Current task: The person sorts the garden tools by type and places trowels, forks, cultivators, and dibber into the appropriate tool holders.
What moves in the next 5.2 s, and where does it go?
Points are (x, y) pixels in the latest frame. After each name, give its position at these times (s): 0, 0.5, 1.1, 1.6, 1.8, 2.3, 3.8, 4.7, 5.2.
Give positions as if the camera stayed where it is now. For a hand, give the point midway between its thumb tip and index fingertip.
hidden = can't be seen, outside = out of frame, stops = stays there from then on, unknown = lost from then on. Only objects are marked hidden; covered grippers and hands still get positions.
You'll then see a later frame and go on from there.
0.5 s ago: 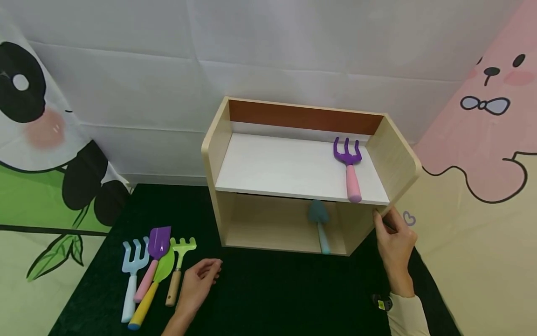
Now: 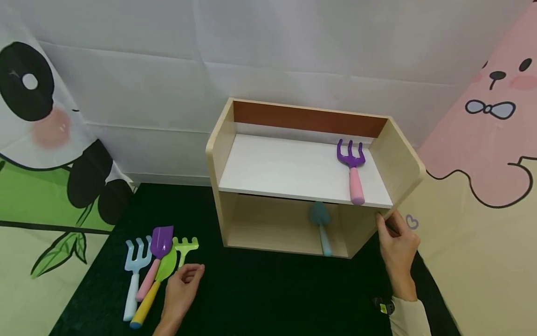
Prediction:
green hand rake with wooden handle: (180, 266) (180, 266) (180, 269) (185, 272) (187, 272) (191, 272) (219, 275) (241, 266) (253, 257)
left hand: (196, 264) (180, 267) (171, 273) (177, 279) (178, 281) (184, 279) (211, 283) (231, 273) (242, 263)

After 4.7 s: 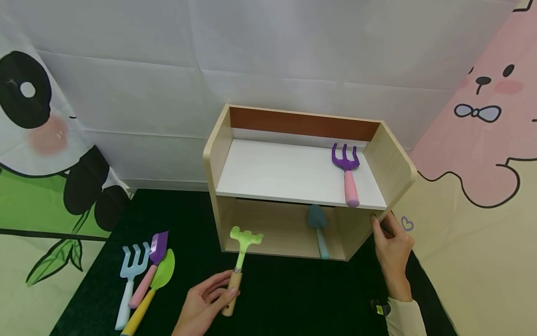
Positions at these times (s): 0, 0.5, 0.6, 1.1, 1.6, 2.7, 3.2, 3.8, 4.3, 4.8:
green hand rake with wooden handle: (238, 269) (251, 259) (252, 257) (264, 243) (275, 224) (297, 185) (303, 171) (305, 168) stops
left hand: (228, 277) (240, 267) (242, 264) (253, 253) (264, 236) (288, 196) (298, 181) (300, 173) stops

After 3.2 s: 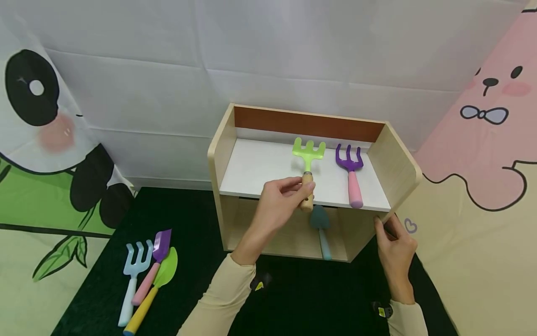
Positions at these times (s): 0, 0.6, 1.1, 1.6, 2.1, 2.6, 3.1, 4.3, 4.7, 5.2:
left hand: (301, 181) (304, 173) (303, 171) (303, 170) (301, 170) (299, 174) (295, 185) (272, 219) (260, 229) (242, 240)

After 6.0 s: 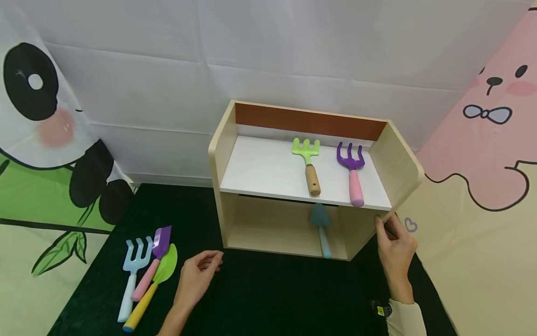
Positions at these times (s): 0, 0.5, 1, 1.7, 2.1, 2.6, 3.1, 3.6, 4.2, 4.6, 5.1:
purple shovel with pink handle: (157, 259) (157, 259) (157, 259) (157, 260) (157, 260) (157, 261) (156, 260) (157, 260) (162, 261) (169, 261) (181, 264)
left hand: (215, 253) (196, 261) (176, 264) (147, 268) (140, 274) (139, 278) (141, 277) (144, 273) (148, 274) (158, 276) (170, 279)

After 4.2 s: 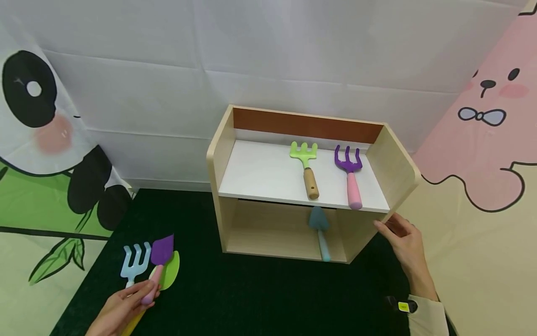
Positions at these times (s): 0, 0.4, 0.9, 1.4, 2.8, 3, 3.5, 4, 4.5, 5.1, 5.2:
purple shovel with pink handle: (160, 266) (168, 267) (180, 269) (187, 267) (221, 269) (230, 270) (248, 268) (261, 263) (272, 255) (278, 245) (279, 244)
left hand: (147, 280) (157, 281) (168, 285) (176, 286) (206, 294) (215, 293) (234, 289) (248, 282) (261, 274) (269, 261) (269, 260)

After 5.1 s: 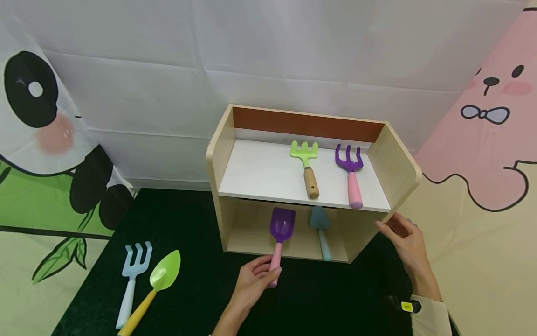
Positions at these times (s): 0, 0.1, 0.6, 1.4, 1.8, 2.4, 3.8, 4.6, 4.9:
purple shovel with pink handle: (279, 245) (279, 244) (280, 239) (285, 233) (286, 233) stops
left hand: (269, 261) (269, 260) (272, 254) (279, 244) (280, 242) (282, 240) (267, 246) (253, 254) (246, 258)

